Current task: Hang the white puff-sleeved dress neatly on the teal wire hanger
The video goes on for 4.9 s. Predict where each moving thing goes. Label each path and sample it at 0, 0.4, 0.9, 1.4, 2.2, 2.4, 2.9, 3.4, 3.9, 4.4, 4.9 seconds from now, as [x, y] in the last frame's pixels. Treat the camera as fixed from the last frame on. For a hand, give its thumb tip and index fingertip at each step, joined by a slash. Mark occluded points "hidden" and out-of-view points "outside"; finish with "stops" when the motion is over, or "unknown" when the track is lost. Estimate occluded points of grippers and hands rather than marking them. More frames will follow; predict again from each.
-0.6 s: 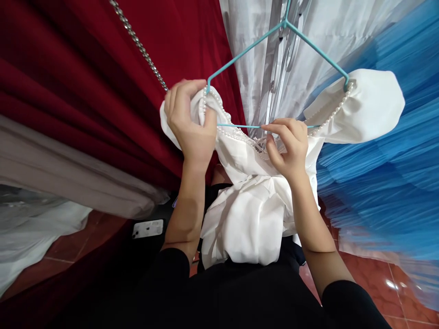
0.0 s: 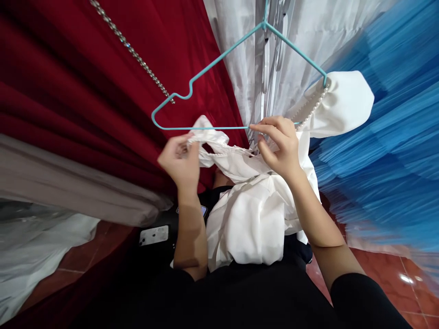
white puff-sleeved dress: [259, 187] [262, 189] [261, 188] [260, 192] [256, 195] [253, 195] [254, 193] [260, 188] [261, 183] [259, 184] [256, 183]
teal wire hanger: [262, 76] [264, 77] [258, 78] [259, 76] [272, 77] [271, 78] [274, 77] [267, 79] [266, 80] [266, 79] [270, 74]
left hand: [192, 140]/[191, 135] [239, 131]/[249, 127] [232, 133]/[245, 132] [234, 131]/[247, 130] [157, 138]/[156, 140] [130, 94]/[127, 103] [250, 119]/[253, 120] [243, 134]/[261, 133] [242, 135]/[261, 134] [243, 134]/[260, 134] [220, 119]/[219, 107]
right hand: [261, 135]/[248, 129] [265, 138]/[253, 129] [351, 87]/[340, 76] [307, 147]/[302, 145] [280, 133]/[273, 129] [281, 133]/[273, 130] [279, 133]/[273, 130] [357, 130]/[374, 119] [391, 95]/[403, 77] [334, 89]/[339, 82] [268, 134]/[257, 126]

